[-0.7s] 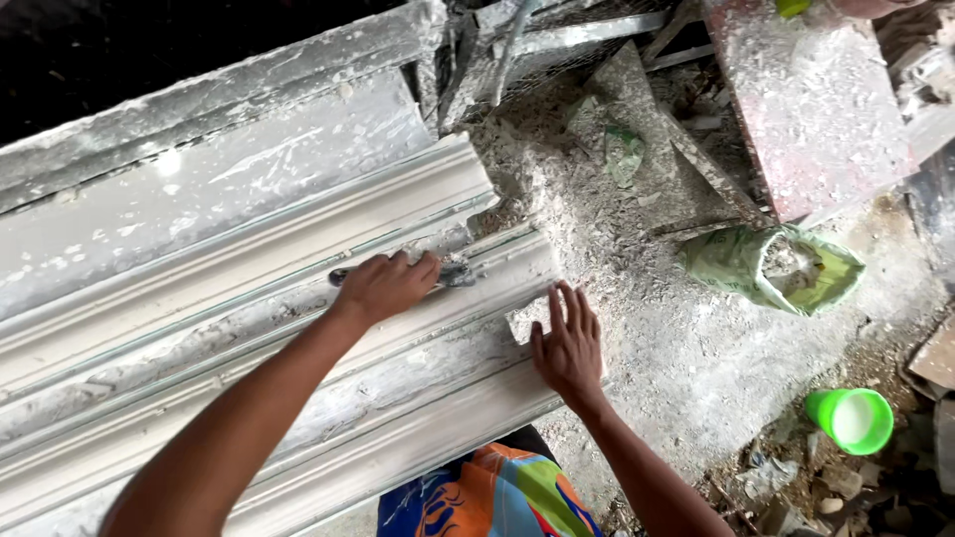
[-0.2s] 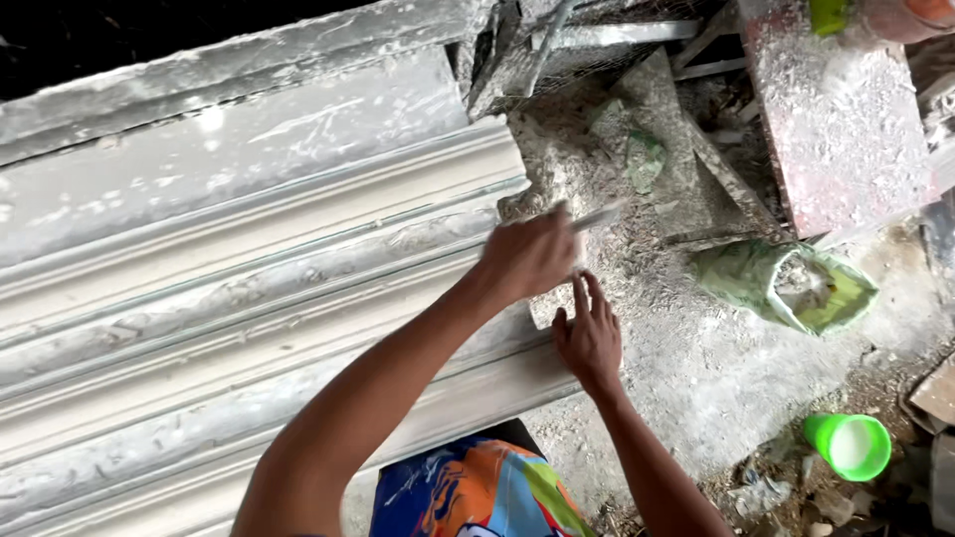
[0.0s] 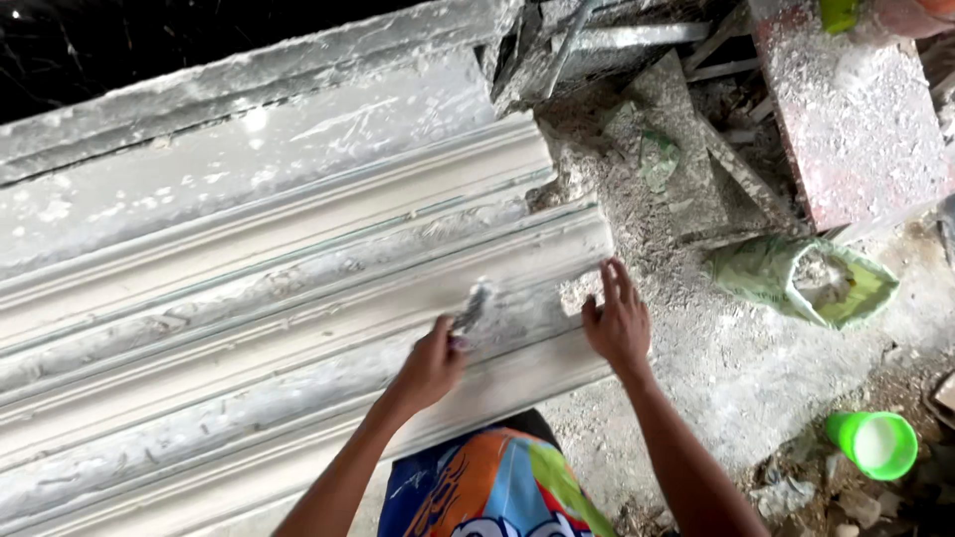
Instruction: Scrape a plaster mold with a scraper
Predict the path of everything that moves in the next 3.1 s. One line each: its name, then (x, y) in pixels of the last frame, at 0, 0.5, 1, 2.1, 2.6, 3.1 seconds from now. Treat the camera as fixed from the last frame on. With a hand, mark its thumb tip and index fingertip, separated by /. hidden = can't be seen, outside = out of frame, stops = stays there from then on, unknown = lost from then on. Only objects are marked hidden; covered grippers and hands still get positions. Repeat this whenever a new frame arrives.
plaster-coated metal scraper: (472, 312) (350, 354) (369, 345) (506, 302) (513, 293) (515, 301)
left hand: (463, 347)/(460, 324) (322, 400)/(339, 372) (343, 395)/(352, 377) (490, 347)/(494, 332) (501, 348)/(502, 332) (508, 342)/(512, 327)
right hand: (591, 300)/(602, 261) (525, 337)/(534, 306) (522, 341)/(536, 309) (549, 350)/(551, 346) (636, 271)/(630, 248) (637, 269)/(622, 248)

